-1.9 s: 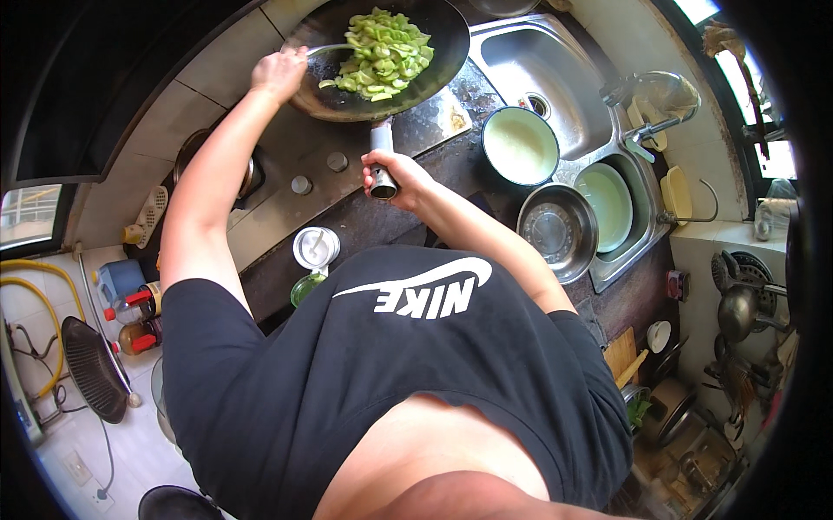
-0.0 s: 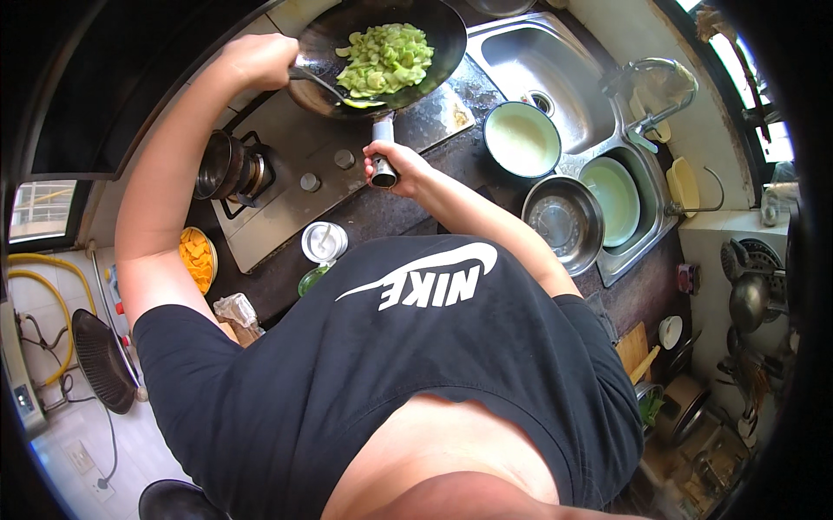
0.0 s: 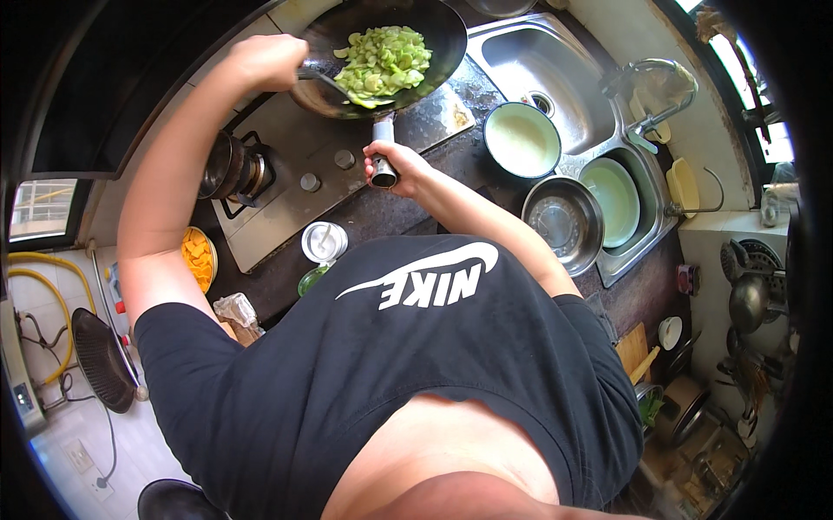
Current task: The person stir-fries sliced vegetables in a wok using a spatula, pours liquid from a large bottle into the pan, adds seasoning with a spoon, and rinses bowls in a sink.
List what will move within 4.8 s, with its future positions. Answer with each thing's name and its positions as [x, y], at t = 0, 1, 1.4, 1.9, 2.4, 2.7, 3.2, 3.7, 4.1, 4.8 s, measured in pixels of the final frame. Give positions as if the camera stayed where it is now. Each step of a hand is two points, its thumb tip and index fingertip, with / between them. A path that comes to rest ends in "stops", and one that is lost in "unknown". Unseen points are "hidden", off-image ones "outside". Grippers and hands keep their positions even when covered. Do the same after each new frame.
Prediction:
metal spatula: [333, 84] [317, 89] [351, 69] [334, 91] [315, 105] stops
pale enamel bowl with blue rim: [522, 139] [522, 139] [522, 139] [522, 139] [515, 139] [546, 117] [575, 108] [574, 108] [571, 108] [540, 98]
left hand: [288, 74]/[296, 67] [280, 100]/[266, 119] [321, 82]/[320, 102] [314, 123]/[302, 101] [500, 154]/[485, 157] [525, 124]/[523, 128] [558, 114]/[553, 115] [556, 114]/[554, 115] [552, 113]/[549, 115] [528, 131]/[520, 136]
right hand: [367, 148]/[370, 154] [367, 149]/[367, 152] [365, 148]/[365, 153] [576, 151]/[578, 152] [652, 156]/[660, 148] [644, 150]/[645, 147] [641, 148]/[639, 152] [640, 148]/[639, 149] [645, 148]/[646, 147] [577, 124]/[565, 109]

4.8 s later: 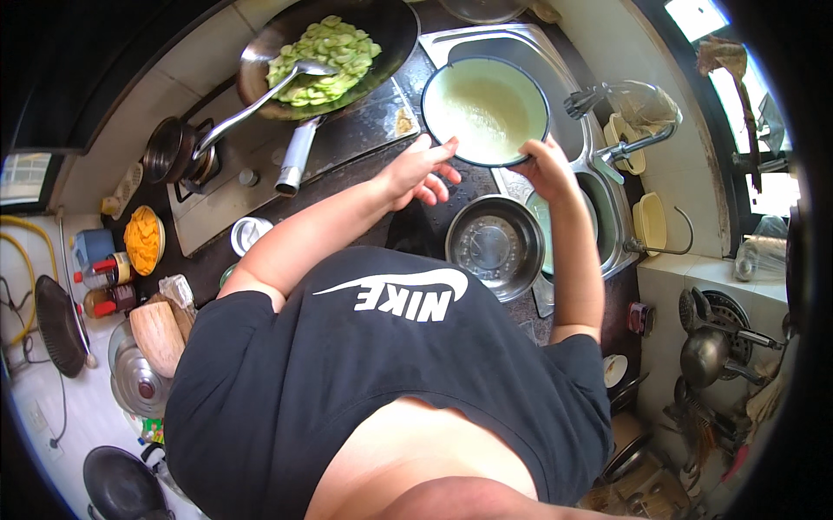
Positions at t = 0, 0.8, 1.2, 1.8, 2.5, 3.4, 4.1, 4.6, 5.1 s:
metal spatula: [258, 103] [258, 103] [258, 103] [258, 103] [258, 103] [258, 103] [269, 94] [266, 79] [241, 56]
pale enamel bowl with blue rim: [485, 112] [413, 18] [413, 10] [403, 16] [425, 90] [511, 40] [445, 143] stops
left hand: [454, 147]/[451, 151] [288, 229]/[305, 222] [273, 229]/[291, 222] [275, 221]/[292, 214] [276, 226]/[293, 219] [268, 236]/[281, 226] [238, 125]/[226, 134] [226, 101]/[214, 115] [205, 52]/[207, 51]
right hand: [521, 144]/[513, 127] [438, 14]/[444, 18] outside [439, 25]/[438, 22] [458, 124]/[449, 116] [544, 43]/[544, 34] [453, 166]/[457, 155] [413, 162]/[411, 174] [288, 149]/[291, 155]

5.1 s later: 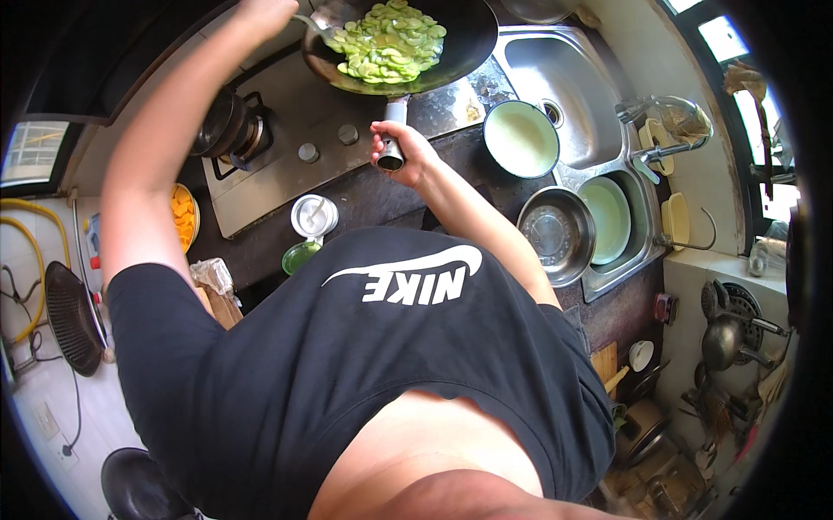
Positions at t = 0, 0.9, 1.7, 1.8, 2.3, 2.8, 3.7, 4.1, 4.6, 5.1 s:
black wok with metal handle: [400, 39] [399, 37] [403, 39] [404, 38] [399, 42] [406, 40] [402, 37] [400, 41] [399, 60] [399, 60]
metal spatula: [312, 26] [370, 22] [352, 14] [334, 36] [362, 19] [414, 15] [354, 32] [349, 54] [318, 82] [318, 82]
left hand: [277, 15]/[278, 14] [328, 27]/[324, 26] [320, 6]/[326, 5] [311, 3]/[311, 5] [329, 9]/[328, 7] [385, 7]/[379, 6] [316, 38]/[305, 56] [306, 55]/[283, 75] [257, 146]/[262, 144] [309, 261]/[310, 247]
right hand: [376, 124]/[378, 131] [371, 127]/[374, 133] [374, 127]/[378, 132] [376, 127]/[380, 132] [375, 127]/[380, 134] [376, 128]/[376, 133] [376, 129]/[377, 134] [377, 125]/[378, 131] [367, 175]/[375, 187] [321, 201]/[335, 194]

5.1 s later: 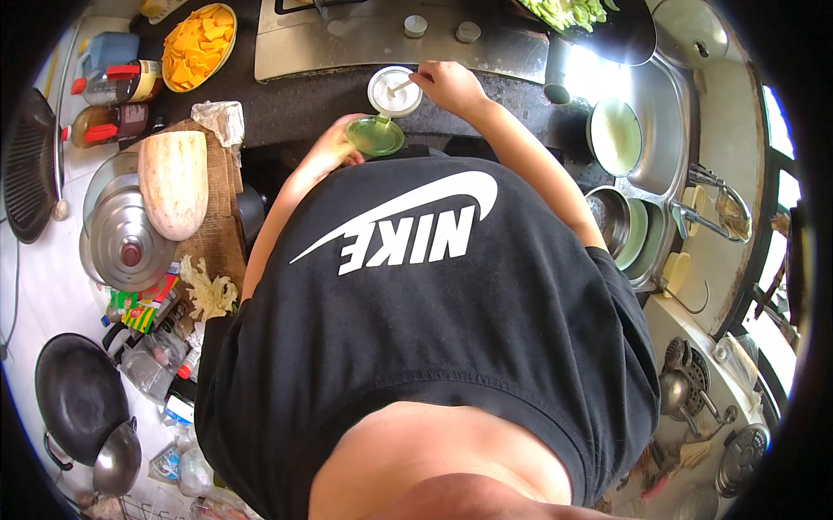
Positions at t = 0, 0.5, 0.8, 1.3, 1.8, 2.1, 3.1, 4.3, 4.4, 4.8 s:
seasoning jar with green flip lid: [393, 94] [394, 92] [389, 90] [447, 61] [546, 57] [578, 36] [526, 20] [548, 47] [506, 50] [352, 82]
small seasoning spoon: [405, 84] [409, 90] [414, 83] [473, 64] [574, 67] [620, 55] outside [575, 68] [536, 59] [387, 70]
left hand: [360, 138]/[366, 123] [382, 127]/[391, 122] [375, 127]/[384, 123] [402, 113]/[419, 107] [471, 96]/[494, 87] [518, 59]/[523, 53] [467, 66]/[475, 62] [475, 79]/[490, 78] [438, 91]/[459, 89] [333, 135]/[351, 121]
right hand: [413, 80]/[428, 81] [418, 89]/[419, 80] [432, 85]/[427, 76] [487, 77]/[484, 69] [595, 69]/[586, 66] [633, 61]/[623, 53] outside [585, 80]/[582, 73] [539, 84]/[541, 62] [456, 64]/[447, 62]

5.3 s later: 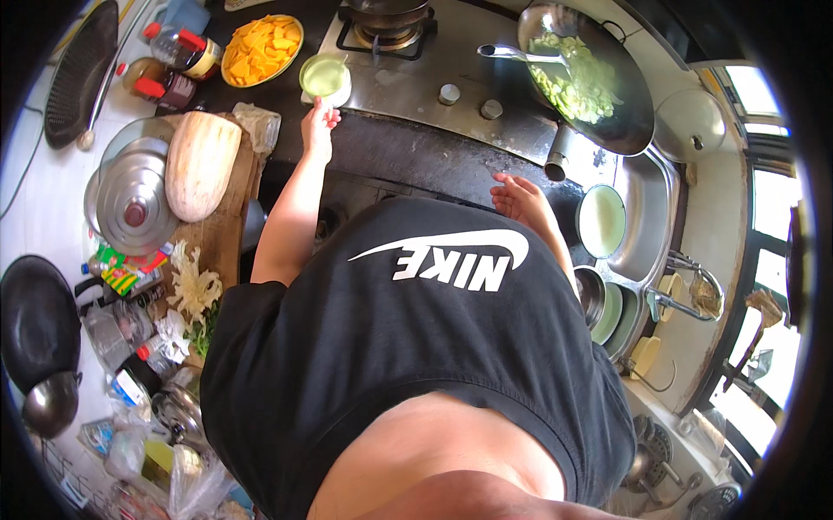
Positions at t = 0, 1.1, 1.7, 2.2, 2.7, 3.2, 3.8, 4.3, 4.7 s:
black wok with metal handle: [586, 78] [599, 92] [608, 95] stops
metal spatula: [526, 56] [547, 63] [567, 35] [595, 85] [596, 54] [591, 55] [599, 83] [567, 21] [604, 60]
seasoning jar with green flip lid: [325, 82] hidden [378, 83] stops
left hand: [318, 98]/[329, 112] [525, 55]/[499, 61] outside [595, 40]/[600, 39] [581, 14]/[576, 10] [573, 23]/[583, 30] [573, 58]/[579, 53] outside [580, 22]/[596, 33]
right hand: [514, 176]/[501, 176] [543, 130]/[541, 134] stops

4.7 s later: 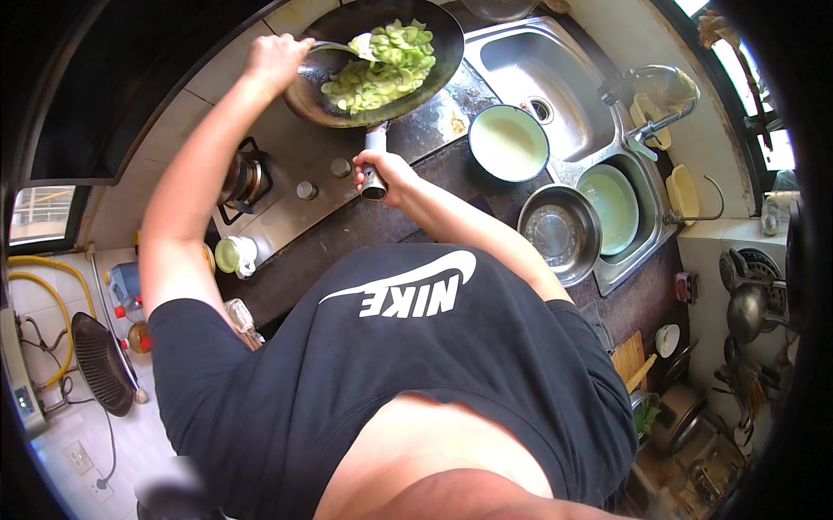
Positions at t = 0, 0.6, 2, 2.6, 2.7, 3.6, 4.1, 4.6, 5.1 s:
metal spatula: [338, 47] [361, 18] [322, 78] [309, 79] [309, 73] [307, 97] [314, 63] [318, 63] [331, 95]
left hand: [287, 55]/[308, 40] [340, 18]/[328, 27] [290, 84]/[277, 102] [278, 70]/[278, 69] [280, 68]/[281, 65] [262, 79]/[268, 69] [283, 73]/[270, 83] [281, 79]/[289, 69] [286, 93]/[285, 84]

